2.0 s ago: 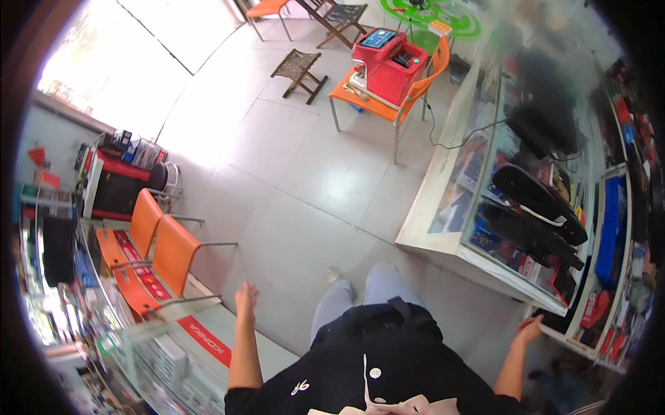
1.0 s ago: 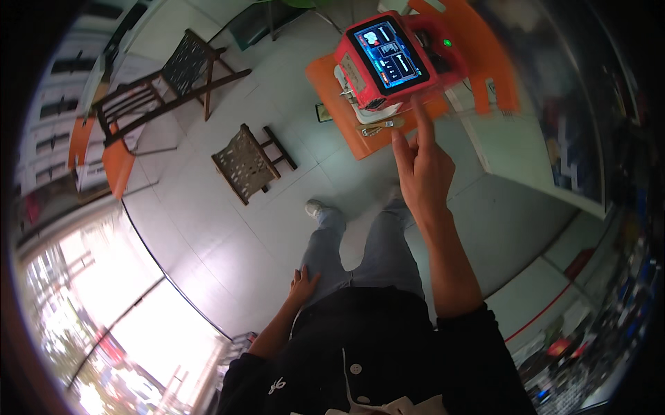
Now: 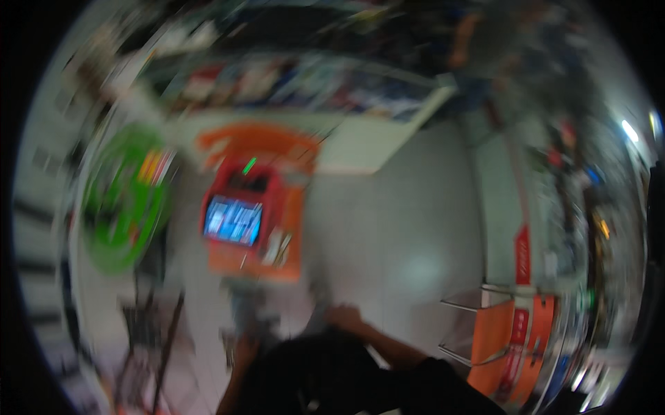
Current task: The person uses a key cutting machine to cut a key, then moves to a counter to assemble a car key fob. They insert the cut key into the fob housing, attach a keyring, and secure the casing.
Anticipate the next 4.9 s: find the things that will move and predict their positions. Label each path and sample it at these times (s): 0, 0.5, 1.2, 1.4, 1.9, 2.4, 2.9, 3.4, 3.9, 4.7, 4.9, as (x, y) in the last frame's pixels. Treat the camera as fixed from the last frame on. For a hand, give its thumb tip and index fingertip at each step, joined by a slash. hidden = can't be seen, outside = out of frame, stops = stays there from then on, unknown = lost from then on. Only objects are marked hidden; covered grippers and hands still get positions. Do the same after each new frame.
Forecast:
newly cut key with chrome head: hidden hidden (245, 257) (245, 257) (245, 257) (244, 259) (247, 258) (244, 301) (245, 319) (247, 311) (246, 310)
left hand: (260, 340)/(252, 330) (209, 321)/(204, 314) (214, 301)/(220, 296) (221, 294)/(223, 288) (249, 261)/(239, 259) (252, 260)/(242, 262) (249, 259)/(244, 262) (242, 294)/(244, 310) (244, 312)/(248, 328) (249, 310)/(241, 313) (247, 308)/(240, 312)
right hand: (330, 318)/(331, 316) (276, 345)/(283, 343) (288, 325)/(286, 315) (279, 318)/(281, 308) (262, 253)/(268, 239) (265, 252)/(270, 243) (267, 247)/(265, 237) (252, 308)/(251, 300) (254, 323)/(252, 320) (248, 321)/(246, 318) (247, 322)/(247, 318)

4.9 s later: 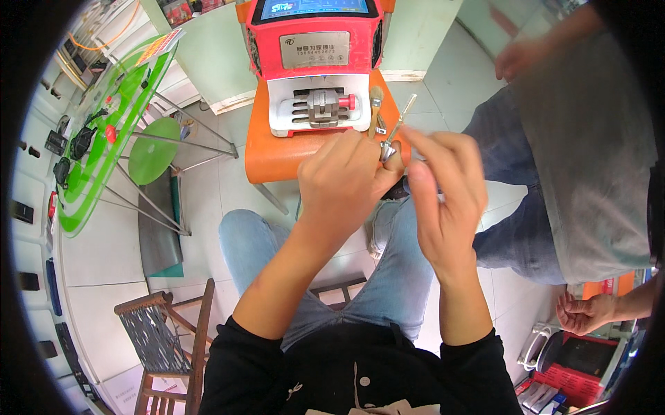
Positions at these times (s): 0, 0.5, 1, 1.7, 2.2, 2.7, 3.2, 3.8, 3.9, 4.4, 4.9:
newly cut key with chrome head: (398, 128) (373, 217) (356, 221) (351, 259) (410, 223) (396, 208) (533, 62) (552, 71) (555, 74) (548, 85) (542, 62)
left hand: (384, 148)/(368, 160) (370, 228)/(373, 244) (357, 234)/(365, 248) (348, 275)/(360, 276) (272, 251)/(266, 231) (274, 259)/(281, 249) (278, 252)/(284, 245) stops
right hand: (409, 163)/(413, 137) (380, 213)/(372, 211) (358, 220)/(357, 223) (362, 240)/(351, 245) (415, 230)/(414, 226) (408, 220)/(408, 220) (532, 72)/(515, 63) (552, 83)/(536, 75) (555, 86)/(539, 77) (559, 94)/(544, 90) (555, 71)/(543, 70)

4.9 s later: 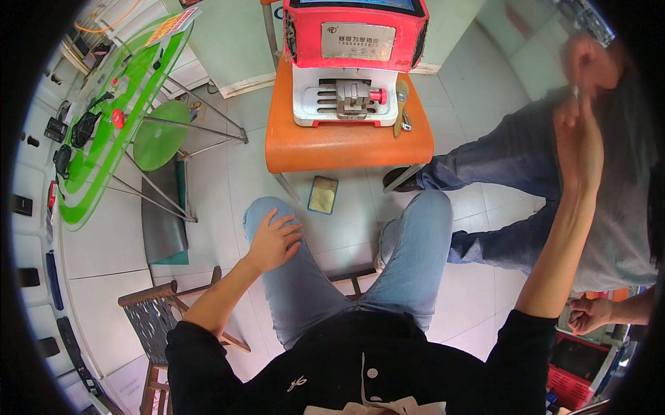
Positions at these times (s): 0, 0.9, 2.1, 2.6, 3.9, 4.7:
newly cut key with chrome head: (576, 88) outside (459, 115) (435, 139) (433, 183) (484, 186)
left hand: (297, 244)/(300, 236) (295, 247)/(297, 237) (487, 88)/(484, 91) (434, 108)/(442, 101) (391, 158)/(430, 148) (390, 150)/(432, 131)
right hand: (587, 100)/(576, 96) (530, 121)/(519, 111) (485, 120)/(446, 132) (466, 165)/(428, 155) (426, 209)/(425, 196) (455, 192)/(477, 194)

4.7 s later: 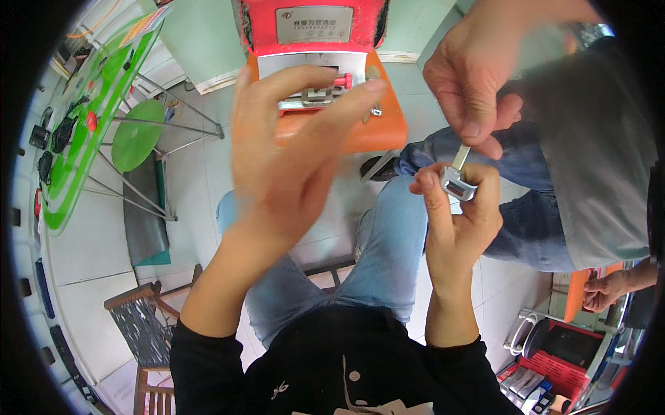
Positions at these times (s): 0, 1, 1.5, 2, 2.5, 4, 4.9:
newly cut key with chrome head: (458, 169) (466, 164) (497, 171) (562, 121) (590, 40) (458, 89) (365, 119)
left hand: (332, 127)/(377, 103) (253, 200)/(246, 184) (258, 209)/(249, 193) (260, 237)/(263, 222) (246, 241)/(249, 236) (461, 101)/(462, 122) (348, 205)/(360, 214)
right hand: (417, 173)/(443, 174) (423, 195)/(444, 178) (465, 201)/(480, 183) (553, 106)/(550, 107) unknown

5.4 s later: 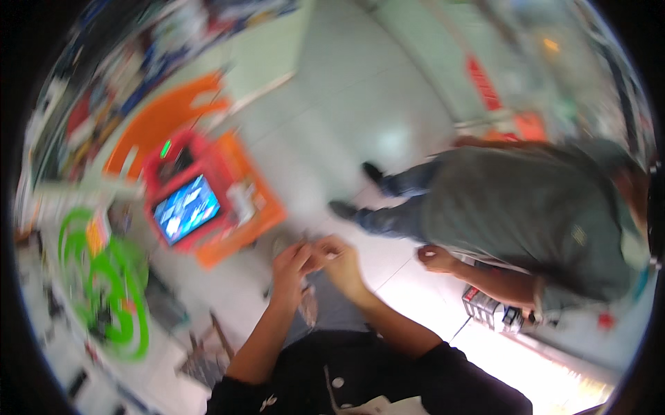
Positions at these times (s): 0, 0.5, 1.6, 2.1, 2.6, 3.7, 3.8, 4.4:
newly cut key with chrome head: (306, 244) (370, 211) (310, 300) (318, 268) (327, 235) outside outside outside
original key with chrome head: (324, 252) (428, 255) hidden hidden hidden outside outside outside
left hand: (306, 247)/(313, 246) (377, 221)/(378, 222) (317, 301)/(320, 301) (292, 320)/(296, 319) (332, 242)/(335, 242) outside outside outside
right hand: (313, 251)/(315, 249) (412, 268)/(413, 249) (309, 229)/(311, 225) (262, 208)/(268, 207) (388, 267)/(389, 268) (438, 54)/(437, 54) (435, 29)/(435, 29) outside

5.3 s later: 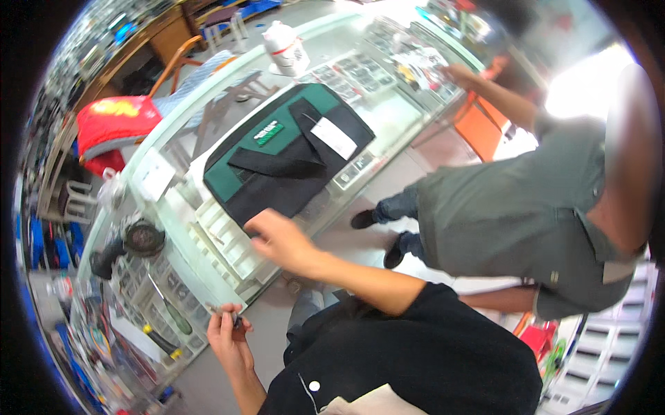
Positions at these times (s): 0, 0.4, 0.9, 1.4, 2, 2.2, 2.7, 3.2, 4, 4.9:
newly cut key with chrome head: (226, 314) (261, 151) (316, 78) (356, 38) (327, 58) (346, 54) (365, 53) (394, 8) (338, 80) (343, 93)
original key with chrome head: hidden hidden (318, 78) hidden hidden hidden (367, 54) (395, 7) hidden (345, 93)
clear plastic bag of key fob parts: (424, 68) (424, 68) (375, 54) (364, 37) (363, 53) (367, 49) (393, 44) (437, 5) (392, 45) (391, 35)
left hand: (226, 312)/(230, 305) (262, 152)/(272, 151) (319, 72)/(322, 75) (364, 40)/(361, 36) (351, 54)/(350, 62) (359, 50)/(359, 56) (381, 60)/(373, 61) (400, 13)/(396, 10) (347, 75)/(343, 78) (354, 86)/(345, 85)
right hand: (259, 240)/(255, 227) (427, 119)/(437, 110) (386, 76)/(381, 67) (395, 52)/(385, 34) (386, 58)/(386, 56) (375, 62)/(372, 66) (383, 52)/(379, 61) (437, 21)/(439, 26) (409, 49)/(404, 55) (411, 26)/(410, 32)

